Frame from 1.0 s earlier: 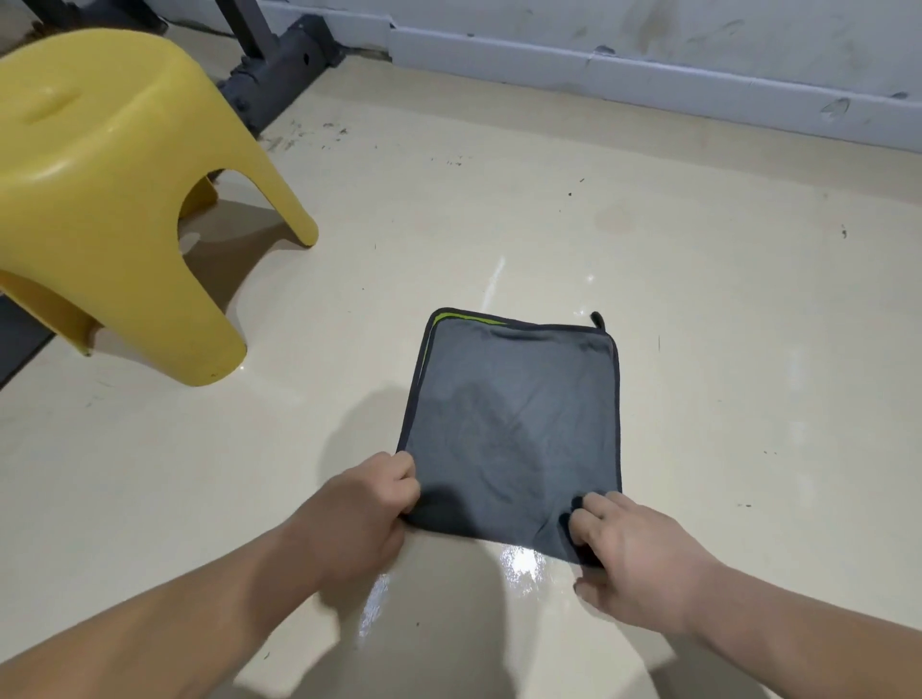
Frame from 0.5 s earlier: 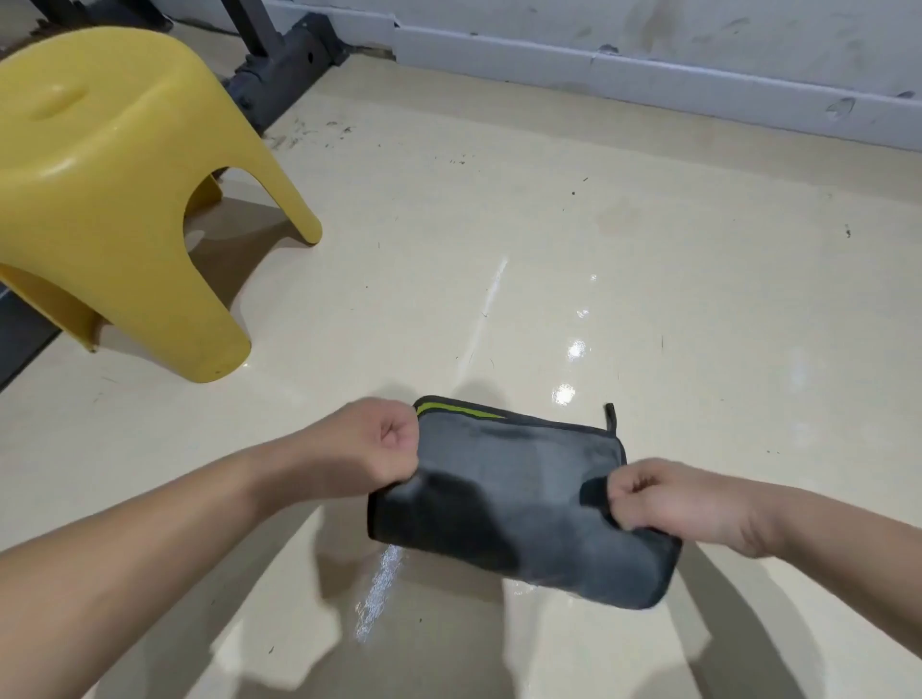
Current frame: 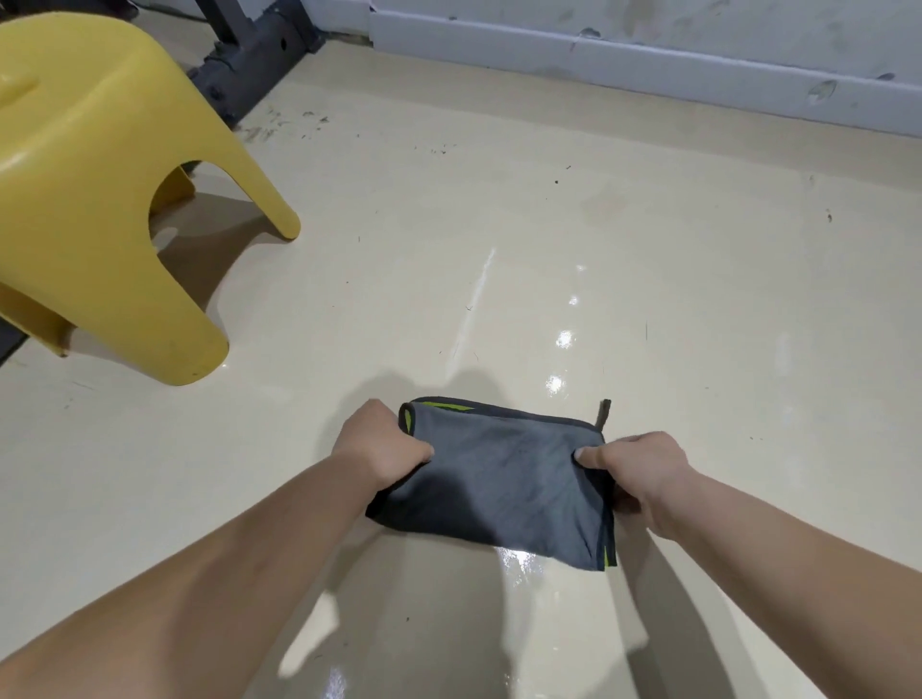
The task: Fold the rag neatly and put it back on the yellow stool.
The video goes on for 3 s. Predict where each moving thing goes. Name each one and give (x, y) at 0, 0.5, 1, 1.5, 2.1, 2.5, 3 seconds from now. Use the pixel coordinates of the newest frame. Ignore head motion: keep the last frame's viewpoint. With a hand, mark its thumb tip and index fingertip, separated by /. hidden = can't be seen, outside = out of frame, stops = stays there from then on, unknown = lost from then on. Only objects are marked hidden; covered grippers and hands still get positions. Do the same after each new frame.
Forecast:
gray and green rag: (501, 483) (518, 480) (412, 413) (399, 415) (460, 423) (462, 467) (390, 373)
left hand: (427, 454)/(397, 439) (501, 444)/(482, 445) (436, 385)/(399, 359) (362, 427)/(386, 373) (420, 457)/(427, 408) (454, 410)/(476, 415) (371, 352)/(368, 318)
right hand: (578, 462)/(603, 470) (520, 419)/(532, 423) (430, 290)/(377, 365) (471, 397)/(492, 450) (521, 356)/(530, 373) (454, 411)/(456, 448) (380, 232)/(377, 297)

